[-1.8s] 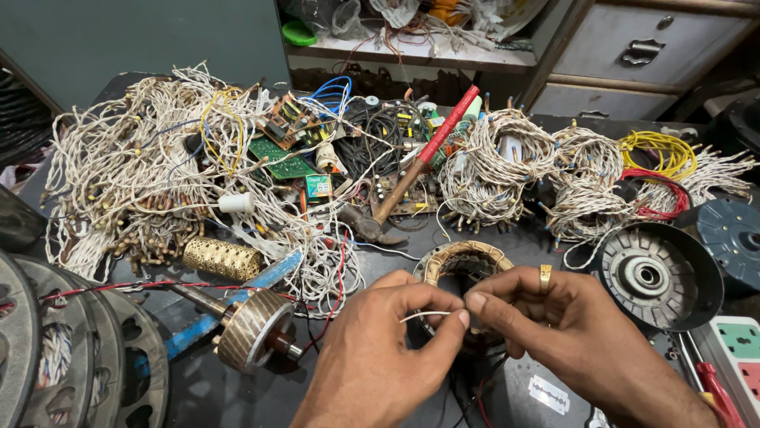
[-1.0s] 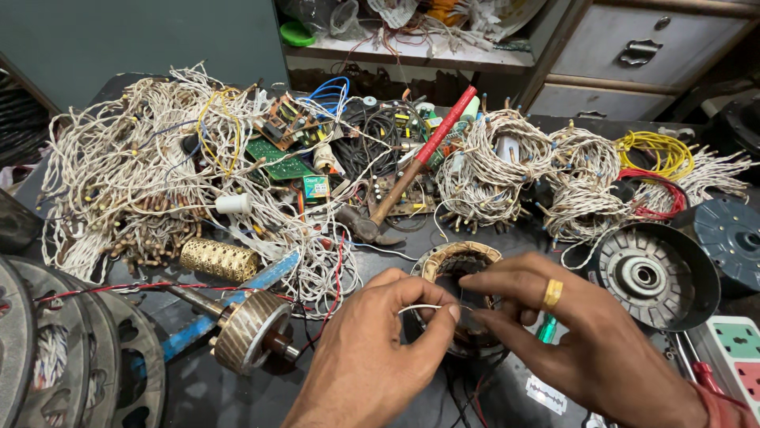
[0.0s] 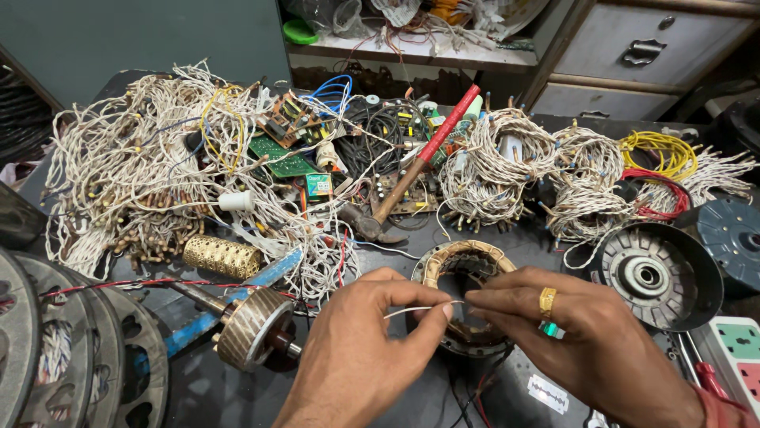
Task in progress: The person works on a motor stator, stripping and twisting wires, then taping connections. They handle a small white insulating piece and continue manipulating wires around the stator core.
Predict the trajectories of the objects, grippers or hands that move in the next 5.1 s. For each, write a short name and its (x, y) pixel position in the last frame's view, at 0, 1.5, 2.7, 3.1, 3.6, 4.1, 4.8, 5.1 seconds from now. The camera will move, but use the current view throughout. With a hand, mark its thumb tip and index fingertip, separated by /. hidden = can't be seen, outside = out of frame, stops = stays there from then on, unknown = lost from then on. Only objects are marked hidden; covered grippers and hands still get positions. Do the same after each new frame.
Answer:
right hand: (489, 332)/(473, 299) (485, 329)/(469, 286) (496, 308)/(497, 291) (473, 329)/(467, 297) (496, 307)/(497, 313) (479, 311)/(480, 303) (467, 313)/(468, 290) (483, 312)/(481, 304)

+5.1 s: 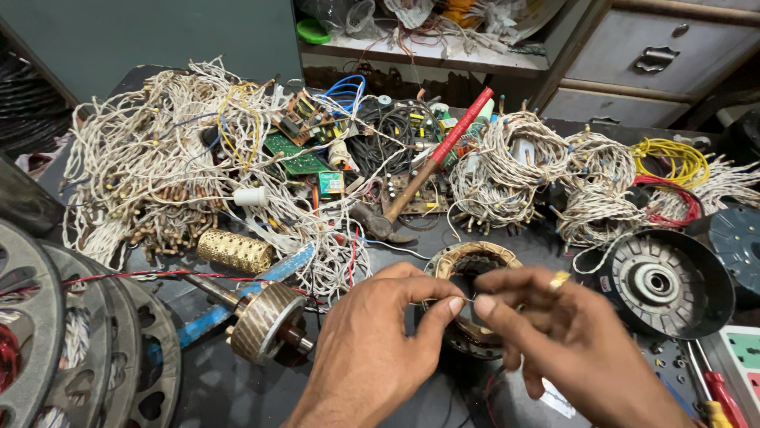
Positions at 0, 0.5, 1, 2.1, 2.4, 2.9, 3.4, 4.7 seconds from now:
white lead wire: (427, 302) (429, 304) (428, 303) (431, 305) (429, 305) (428, 306) (421, 304) (411, 307)
left hand: (456, 305)/(456, 298) (460, 304)/(460, 297) (459, 306)/(459, 297) (461, 313)/(460, 301) (459, 310)/(460, 297) (459, 313)/(458, 297) (457, 304)/(445, 300) (449, 303)/(429, 309)
right hand: (495, 312)/(493, 305) (481, 314)/(486, 297) (486, 332)/(481, 291) (475, 326)/(486, 305) (494, 317)/(484, 305) (491, 325)/(482, 305) (474, 333)/(471, 298) (469, 328)/(469, 307)

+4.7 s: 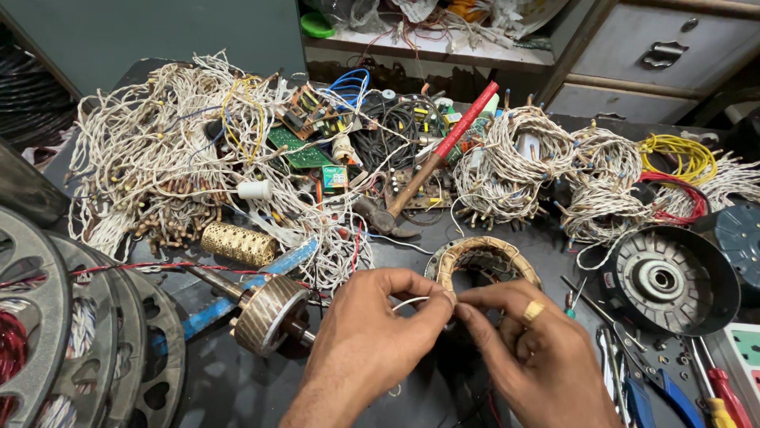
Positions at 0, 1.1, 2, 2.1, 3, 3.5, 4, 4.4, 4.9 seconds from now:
white lead wire: (412, 301) (415, 300) (421, 301) (423, 301) (421, 307) (429, 301) (427, 301) (430, 309) (429, 312)
left hand: (450, 298)/(431, 303) (453, 299)/(436, 305) (459, 307)/(440, 302) (459, 311)/(438, 307) (457, 309)/(442, 315) (463, 314)/(453, 306) (464, 306)/(446, 310) (463, 316)/(451, 315) (465, 316)/(462, 308)
right hand: (470, 323)/(470, 301) (474, 327)/(478, 295) (479, 323)/(470, 308) (482, 320)/(472, 308) (474, 336)/(474, 309) (487, 331)/(486, 320) (485, 338)/(478, 303) (483, 336)/(480, 307) (489, 327)/(486, 315)

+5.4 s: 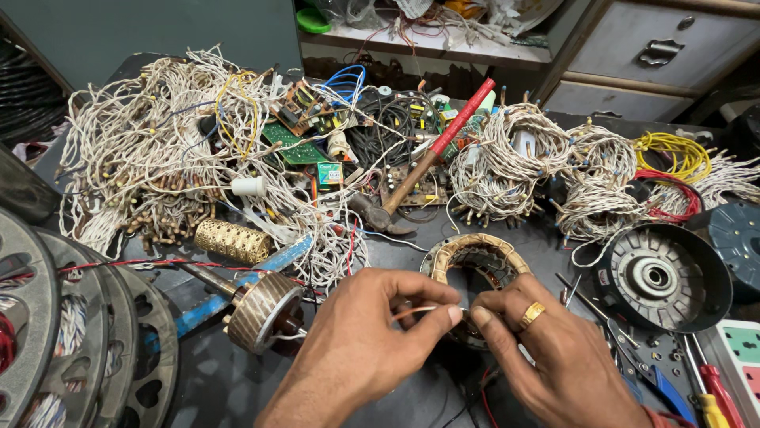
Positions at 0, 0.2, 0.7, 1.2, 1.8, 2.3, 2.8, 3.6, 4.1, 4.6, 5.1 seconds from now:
white lead wire: (420, 309) (410, 317) (416, 314) (421, 310) (422, 303) (423, 303) (425, 308) (416, 304) (413, 304) (413, 303) (392, 293)
left hand: (457, 315)/(447, 302) (458, 313)/(440, 309) (447, 305)/(438, 307) (460, 326)/(445, 317) (452, 312)/(440, 306) (450, 312)/(439, 308) (453, 313)/(443, 308) (443, 303)/(441, 297) (445, 303)/(438, 308) (444, 302)/(437, 300) (435, 298)/(424, 296)
right hand: (480, 326)/(479, 311) (479, 327)/(478, 309) (480, 338)/(482, 300) (484, 324)/(484, 314) (491, 324)/(481, 305) (473, 331)/(473, 310) (483, 326)/(478, 312) (470, 329)/(463, 298) (466, 333)/(467, 301) (473, 337)/(468, 315) (474, 335)/(471, 316)

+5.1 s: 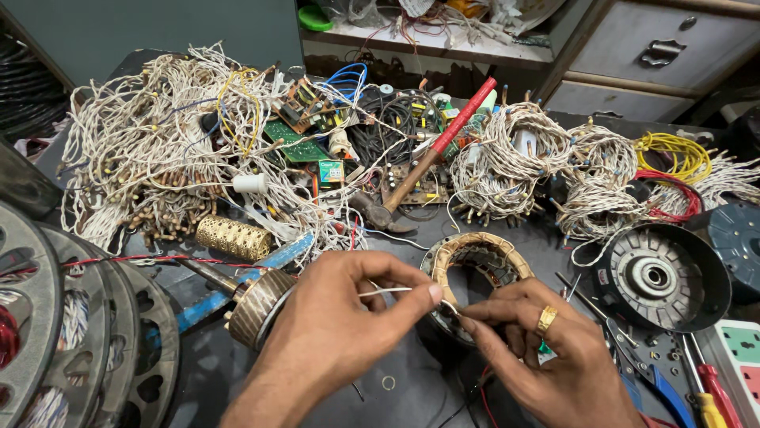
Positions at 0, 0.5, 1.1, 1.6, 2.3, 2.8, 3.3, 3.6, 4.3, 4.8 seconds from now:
white lead wire: (392, 290) (366, 270) (344, 248) (369, 234) (422, 237) (507, 282) (495, 263) (490, 252) (452, 268) (445, 269)
small white insulating sleeve: hidden hidden hidden hidden hidden (553, 267) (537, 252) (520, 242) (512, 273) (508, 271)
left hand: (434, 296)/(423, 293) (409, 270)/(410, 260) (368, 264)/(361, 238) (371, 239)/(390, 235) (418, 259)/(438, 240) (491, 304)/(501, 293) (483, 281)/(486, 274) (473, 273)/(483, 255) (481, 275)/(482, 264) (477, 273)/(476, 266)
right hand: (473, 332)/(470, 313) (527, 308)/(519, 283) (627, 366)/(626, 360) (417, 399)/(387, 378) (490, 396)/(482, 390) (595, 248)/(571, 227) (577, 252)/(558, 234) (560, 267)/(536, 245) (556, 279)/(542, 269) (545, 289)/(523, 266)

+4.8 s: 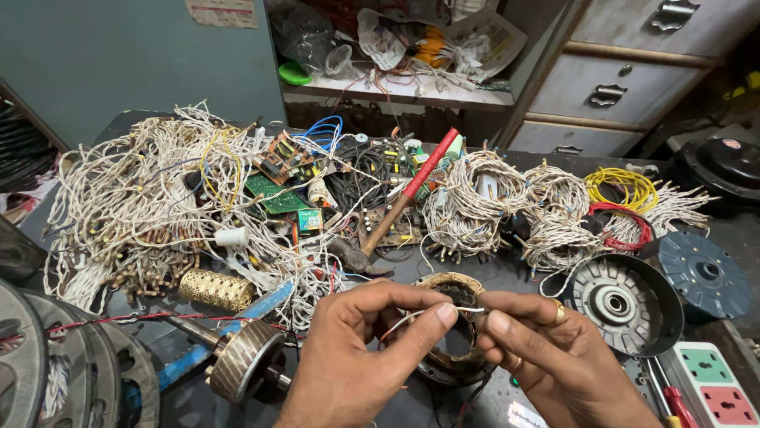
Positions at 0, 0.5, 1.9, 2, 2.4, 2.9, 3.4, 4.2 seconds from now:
white lead wire: (418, 314) (421, 316) (423, 323) (423, 323) (423, 323) (424, 324) (423, 331) (472, 320)
small white insulating sleeve: (479, 310) (479, 313) (478, 324) (478, 324) (479, 326) (473, 323) (473, 324) (497, 310)
left hand: (443, 319)/(444, 312) (446, 324)/(449, 311) (448, 331)/(451, 325) (448, 332)/(451, 327) (449, 333)/(451, 328) (450, 331)/(454, 323) (460, 335)/(463, 323) (457, 332)/(461, 324)
right hand: (512, 327)/(492, 305) (508, 328)/(492, 312) (511, 331)/(496, 317) (511, 332)/(493, 318) (509, 332)/(493, 319) (506, 336)/(495, 319) (496, 336)/(494, 312) (517, 327)/(507, 294)

